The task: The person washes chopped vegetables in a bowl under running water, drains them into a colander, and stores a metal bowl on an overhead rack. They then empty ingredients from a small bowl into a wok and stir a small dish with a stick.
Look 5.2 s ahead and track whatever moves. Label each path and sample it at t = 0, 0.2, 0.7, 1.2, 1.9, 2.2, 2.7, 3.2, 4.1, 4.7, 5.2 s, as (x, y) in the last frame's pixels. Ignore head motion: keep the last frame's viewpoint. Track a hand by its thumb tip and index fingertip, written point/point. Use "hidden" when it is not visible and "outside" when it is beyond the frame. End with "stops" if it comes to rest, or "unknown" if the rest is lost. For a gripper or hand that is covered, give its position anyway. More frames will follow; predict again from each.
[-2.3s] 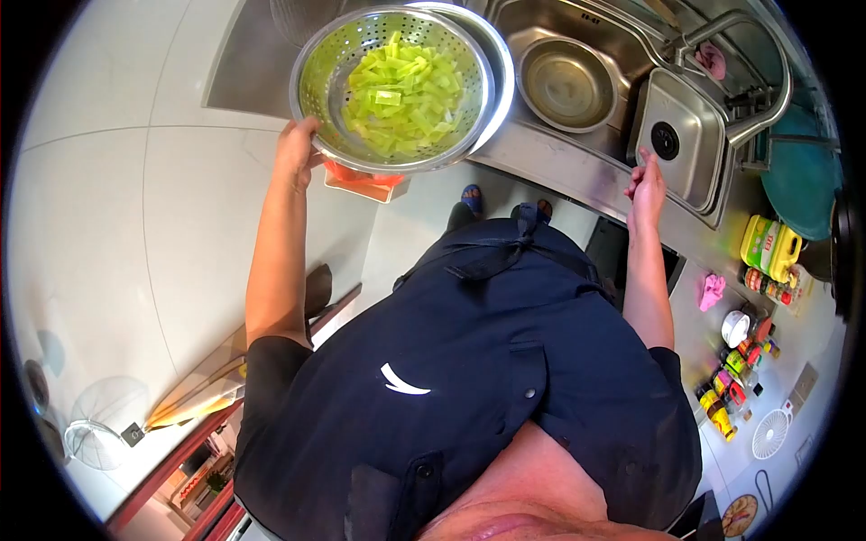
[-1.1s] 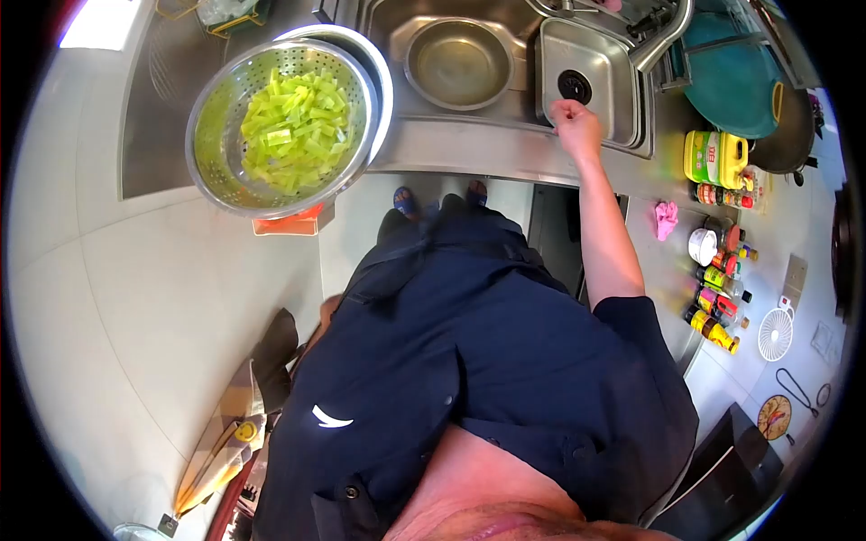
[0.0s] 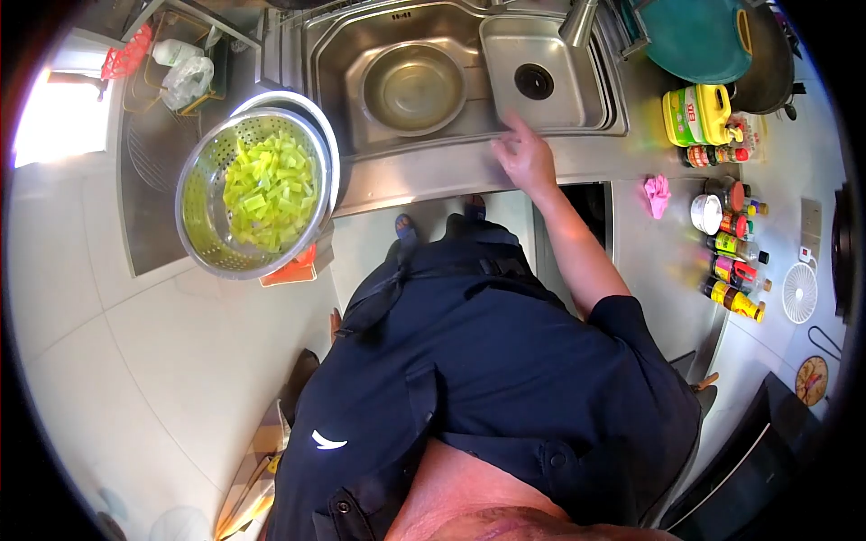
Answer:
shallow steel bowl: (413, 89) (413, 89) (413, 89) (414, 88) (411, 90) (409, 83) (414, 74) (450, 86) (552, 155) (698, 155) hidden
left hand: (351, 315)/(347, 312) (351, 307)/(346, 300) (389, 134)/(382, 133) (381, 97)/(368, 112) (365, 99)/(371, 111) (358, 97)/(365, 115) (353, 89)/(357, 105) (373, 106)/(382, 109) (464, 122)/(469, 139) (580, 24)/(606, 66) unknown
right hand: (498, 140)/(505, 127) (504, 132)/(509, 118) (461, 79)/(459, 83) (455, 66)/(463, 62) (452, 56)/(454, 61) (455, 43)/(451, 47) (473, 27)/(471, 37) (517, 47)/(512, 55) (639, 138)/(628, 135) (788, 160)/(772, 147) unknown

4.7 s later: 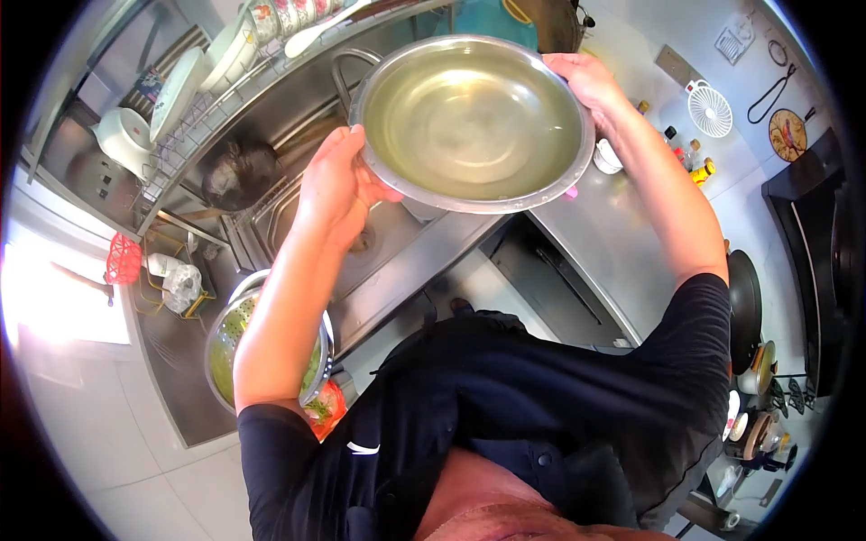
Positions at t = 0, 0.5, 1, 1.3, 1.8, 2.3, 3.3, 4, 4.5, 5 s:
shallow steel bowl: (474, 124) (469, 19) outside outside outside outside outside hidden hidden hidden
left hand: (358, 128)/(379, 134) (300, 12)/(328, 19) outside unknown
right hand: (545, 59)/(534, 66) outside outside outside unknown

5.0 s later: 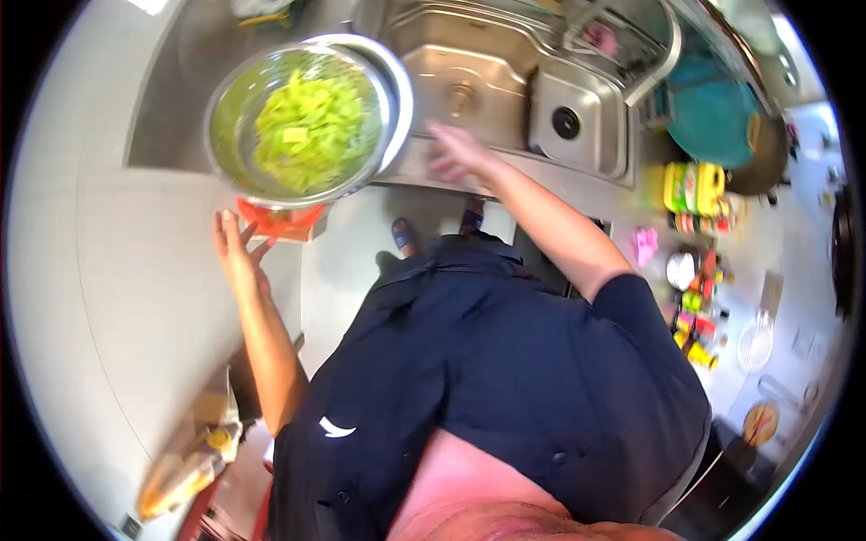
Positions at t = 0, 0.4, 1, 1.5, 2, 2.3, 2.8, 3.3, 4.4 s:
steel colander with chopped green vegetables: (295, 124) (293, 125) (284, 119) (309, 120) (311, 104) (301, 98) (307, 104) (306, 102) (304, 124)
left hand: (226, 212)/(221, 214) (259, 168)/(261, 174) (245, 185)/(250, 182) (269, 198)/(265, 183) (272, 188)/(266, 170) (263, 191)/(258, 174) (263, 183)/(262, 172) (255, 175)/(253, 161) (260, 175)/(262, 169)
right hand: (432, 124)/(434, 131) (383, 128)/(380, 140) (411, 108)/(400, 128) (397, 68)/(393, 69) (396, 52)/(395, 51) (400, 40)/(397, 39) (388, 50)/(389, 52) (395, 61)/(393, 67) (372, 90)/(388, 92)

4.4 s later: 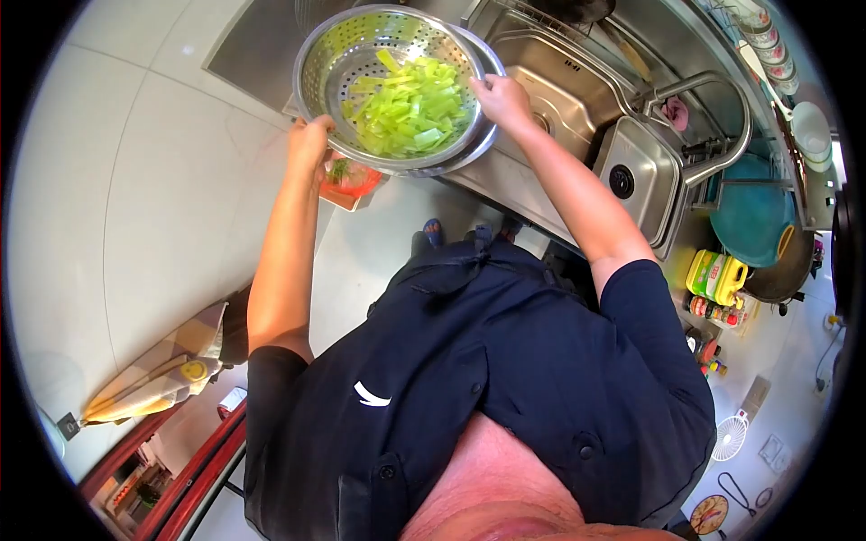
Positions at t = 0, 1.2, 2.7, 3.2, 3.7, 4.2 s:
left hand: (330, 120)/(332, 115) (335, 235)/(334, 238) (361, 322)/(362, 324) (364, 261)/(364, 255) (427, 111)/(425, 102) (427, 110)/(433, 108)
right hand: (471, 80)/(482, 89) (548, 99)/(549, 99) (442, 102)/(430, 98) (433, 98)/(433, 93) (438, 104)/(433, 102) (448, 96)/(440, 95)

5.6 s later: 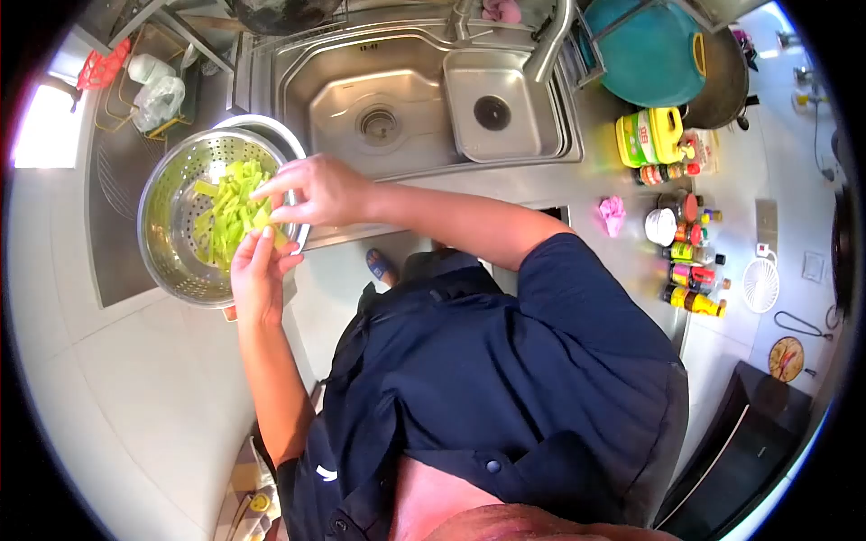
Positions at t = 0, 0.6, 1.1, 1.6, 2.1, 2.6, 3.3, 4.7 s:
single green vegetable slice: (269, 225) (267, 218) (250, 245) (247, 246) (250, 244) (251, 246) (255, 254) (262, 269)
left hand: (267, 230)/(274, 224) (269, 222)/(278, 214) (257, 253)/(263, 240) (254, 254)/(261, 241) (258, 255)/(263, 241) (260, 258)/(266, 247) (260, 259)/(263, 243) (267, 276)/(273, 259)
right hand: (281, 215)/(264, 196) (290, 227)/(271, 200) (272, 251)/(245, 227) (268, 252)/(244, 230) (270, 251)/(253, 231) (271, 250)/(254, 231) (270, 248)/(251, 236) (276, 251)/(262, 247)

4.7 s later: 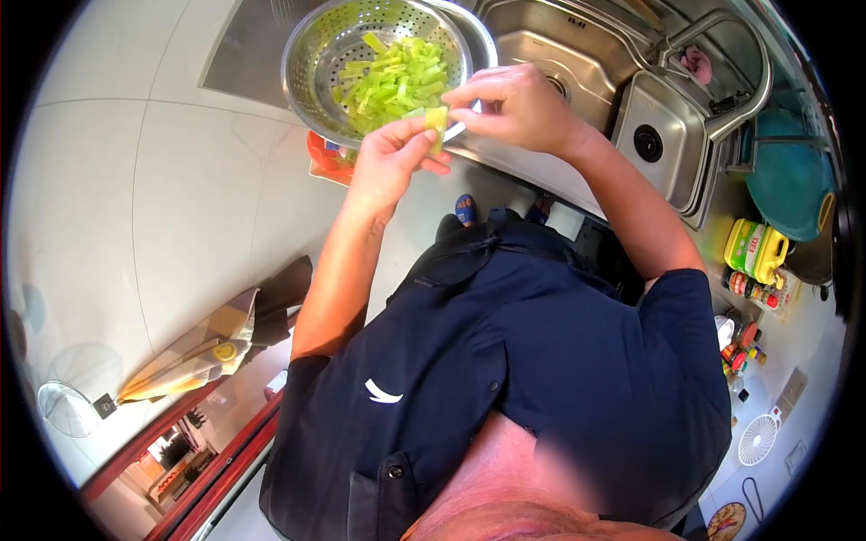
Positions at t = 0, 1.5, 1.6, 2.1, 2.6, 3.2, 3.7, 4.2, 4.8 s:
left hand: (433, 133)/(446, 123) (438, 128)/(448, 116) (439, 127)/(449, 114) (440, 123)/(450, 113) (432, 120)/(442, 110) (390, 89)/(379, 68) (313, 108)/(306, 117) (331, 109)/(329, 116) (321, 110)/(329, 117)
right hand: (468, 113)/(455, 101) (468, 107)/(475, 104) (468, 105)/(476, 102) (473, 99)/(478, 95) (491, 78)/(495, 73) (573, 94)/(578, 91) (568, 108)/(574, 105) (546, 98)/(550, 108) (551, 88)/(551, 104)

